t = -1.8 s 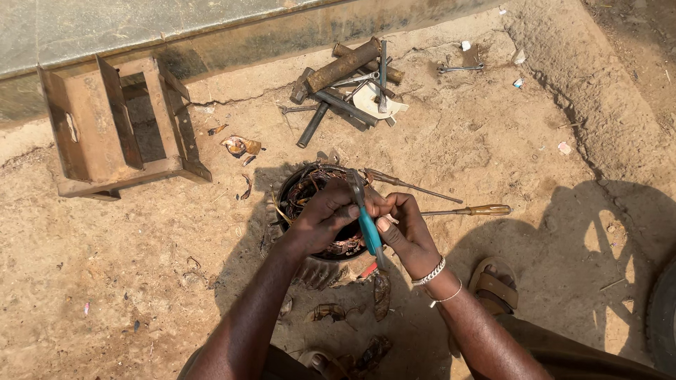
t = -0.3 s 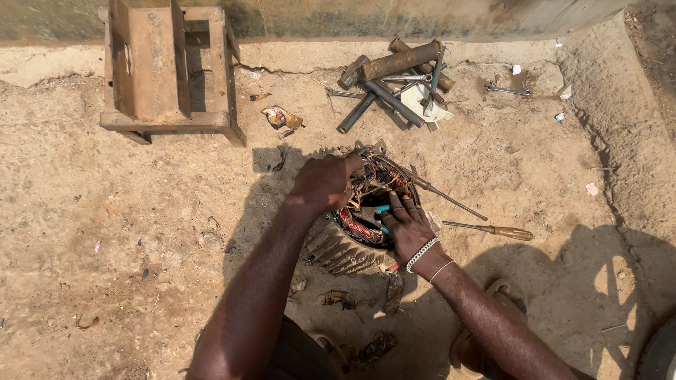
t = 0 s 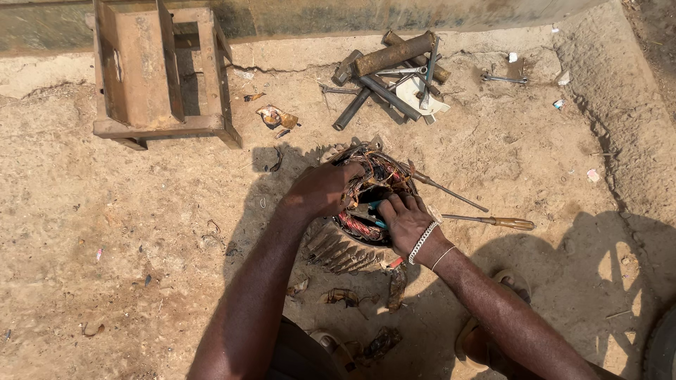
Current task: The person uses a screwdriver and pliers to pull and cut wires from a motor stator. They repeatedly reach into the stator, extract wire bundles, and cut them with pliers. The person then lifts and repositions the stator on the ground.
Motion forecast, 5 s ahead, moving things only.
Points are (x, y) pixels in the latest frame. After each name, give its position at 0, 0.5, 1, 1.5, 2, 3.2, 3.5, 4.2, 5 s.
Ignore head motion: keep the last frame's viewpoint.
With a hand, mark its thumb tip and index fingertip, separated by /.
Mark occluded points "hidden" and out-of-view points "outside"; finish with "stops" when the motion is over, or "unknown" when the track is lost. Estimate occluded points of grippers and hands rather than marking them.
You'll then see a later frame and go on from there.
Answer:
teal-handled cutting pliers: (376, 212) (395, 211) (385, 203) (368, 195) (357, 194) (375, 201) (366, 192) (401, 200) (357, 187)
tangled bundle of lead wires: (363, 175) (358, 176) (346, 168) (343, 169) (337, 169) (337, 161) (350, 156) (329, 127) (337, 138)
left hand: (338, 205)/(359, 173) (348, 205)/(355, 169) (324, 174)/(330, 149) (320, 179)/(335, 153) (321, 179)/(335, 152) (333, 182)/(330, 158) (336, 183)/(334, 167) (349, 155)/(322, 148) (350, 162)/(323, 151)
right hand: (399, 229)/(384, 206) (411, 226)/(409, 211) (408, 222)/(394, 197) (392, 216)/(373, 191) (374, 209)/(363, 185) (402, 214)/(382, 196) (387, 211)/(375, 191) (391, 215)/(403, 214) (371, 216)/(378, 201)

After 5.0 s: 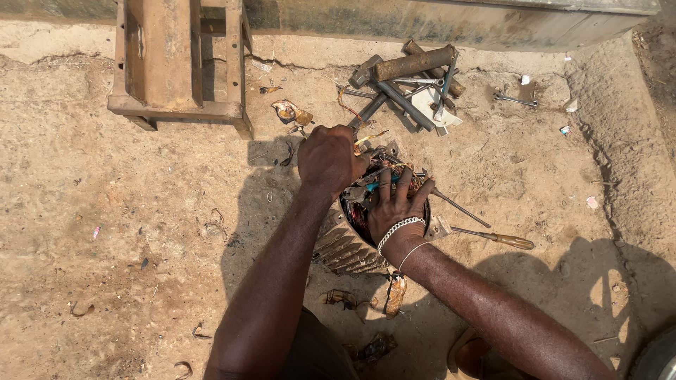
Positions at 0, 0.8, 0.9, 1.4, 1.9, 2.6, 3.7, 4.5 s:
teal-handled cutting pliers: (370, 189) (399, 208) (403, 215) (401, 206) (405, 201) (386, 194) (346, 170) (426, 203)
finned motor stator with copper windings: (365, 216) (375, 216) (377, 216) (377, 226) (378, 223) (374, 224) (350, 218) (383, 222)
tangled bundle of lead wires: (357, 137) (352, 123) (352, 119) (356, 119) (381, 112) (388, 110) (378, 80) (412, 112)
left hand: (366, 163)/(340, 149) (366, 146)/(339, 137) (364, 147)/(336, 135) (364, 139)/(345, 126) (372, 140)/(355, 126) (381, 139)/(366, 123) (362, 114)/(346, 108) (369, 150)/(365, 130)
right hand: (381, 219)/(389, 205) (416, 211)/(416, 199) (418, 227)/(423, 216) (428, 229)/(413, 214) (420, 222)/(410, 206) (405, 206)/(396, 189) (360, 188)/(360, 179) (446, 225)/(426, 206)

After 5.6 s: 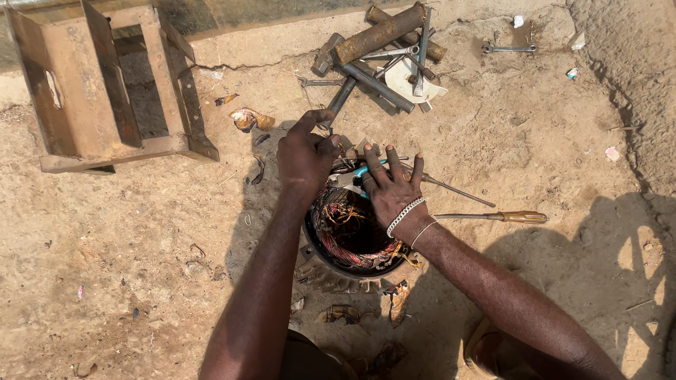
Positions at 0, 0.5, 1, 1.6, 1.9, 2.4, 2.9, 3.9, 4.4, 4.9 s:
teal-handled cutting pliers: (361, 177) (363, 180) (521, 176) (505, 170) (497, 175) (487, 198) (525, 202) (515, 235) (551, 223) (508, 140)
left hand: (337, 139)/(331, 115) (326, 117)/(325, 105) (380, 139)/(381, 116) (408, 164)/(415, 156) (415, 186)/(419, 168) (382, 214)/(387, 206) (395, 195)/(395, 175) (407, 193)/(415, 180) (412, 159)/(410, 146) (401, 143)/(398, 118)
right hand: (379, 195)/(366, 173) (384, 183)/(383, 169) (486, 185)/(480, 185) (481, 203)/(460, 175) (474, 209)/(446, 183) (478, 217)/(440, 193) (489, 227)/(466, 200) (476, 264)/(450, 242) (505, 243)/(495, 228) (490, 174)/(492, 151)

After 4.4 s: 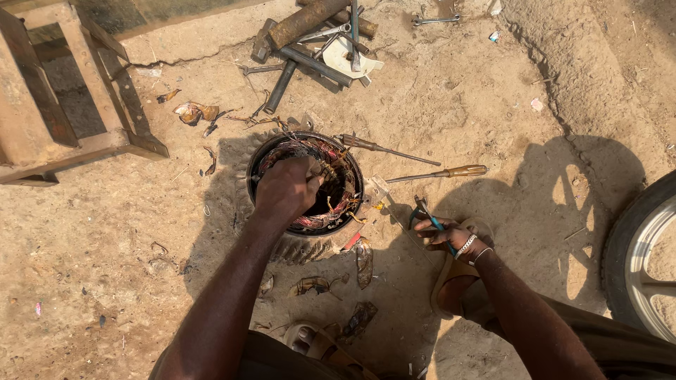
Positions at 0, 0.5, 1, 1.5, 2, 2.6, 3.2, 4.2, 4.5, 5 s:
teal-handled cutting pliers: (436, 224) (389, 155) (347, 208) stops
finned motor stator with copper windings: (304, 192) (304, 192) (261, 225) (276, 263) (268, 276) (275, 266) (243, 298) outside outside outside
left hand: (318, 181)/(315, 170) (302, 168)/(296, 145) (247, 188)/(225, 160) (183, 242)/(187, 221) (184, 256)/(181, 241) (191, 239)/(187, 224) (95, 288)/(109, 271) outside outside outside
right hand: (428, 241)/(418, 229) (404, 181)/(403, 159) (400, 200)/(391, 186) (355, 226)/(350, 232) (360, 258)/(350, 258) (373, 247)/(367, 253) (376, 255)/(381, 280) (412, 353)/outside outside/(356, 374) (373, 333)/(343, 319)

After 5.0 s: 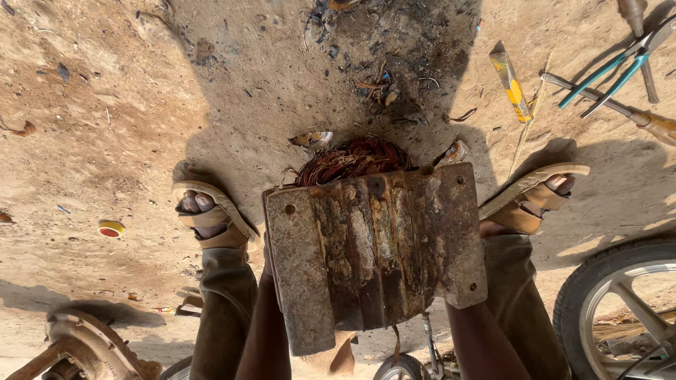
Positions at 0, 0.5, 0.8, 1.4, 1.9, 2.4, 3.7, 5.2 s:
finned motor stator with copper windings: (373, 248) (379, 243) (374, 236) (369, 148) (356, 142) (359, 108) (362, 154) (350, 123)
left hand: (274, 232)/(296, 224) (266, 231)/(290, 210) (250, 232)/(283, 210) (227, 164)/(292, 158) (237, 164)/(255, 148) (277, 132)/(299, 121) (261, 190)/(285, 184) (236, 99)/(283, 90)
right hand: (476, 205)/(441, 187) (480, 201)/(440, 182) (491, 200)/(445, 182) (555, 154)/(467, 147) (504, 181)/(484, 160) (492, 134)/(465, 116) (469, 166)/(459, 155) (489, 74)/(466, 68)

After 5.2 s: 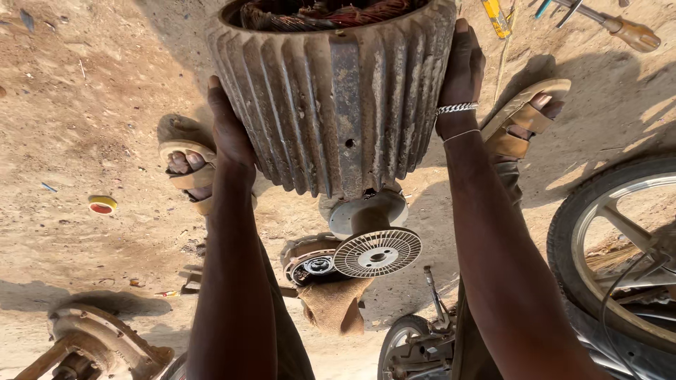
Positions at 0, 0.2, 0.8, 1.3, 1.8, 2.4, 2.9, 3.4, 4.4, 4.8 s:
finned motor stator with copper windings: (336, 95) (348, 101) (297, 105) (269, 84) (273, 98) (298, 83) (288, 47) (325, 78) (365, 163) (334, 143)
spool with slotted round flange: (373, 235) (373, 235) (377, 210) (407, 205) (408, 239) (408, 239) (408, 239) (408, 239) hidden hidden
left hand: (208, 82)/(259, 67) (216, 83)/(257, 69) (200, 125)/(179, 92) (191, 117)/(151, 84) (155, 113)/(101, 82) (184, 159)/(142, 106) (124, 253)/(116, 227) unknown
right hand: (472, 25)/(448, 22) (479, 37)/(462, 26) (376, 179)/(389, 151) (422, 229)/(419, 211) (404, 117)/(432, 87) (291, 46)/outside (201, 6)/outside (217, 242)/(256, 218) (328, 181)/(326, 195) (336, 174)/(338, 168)

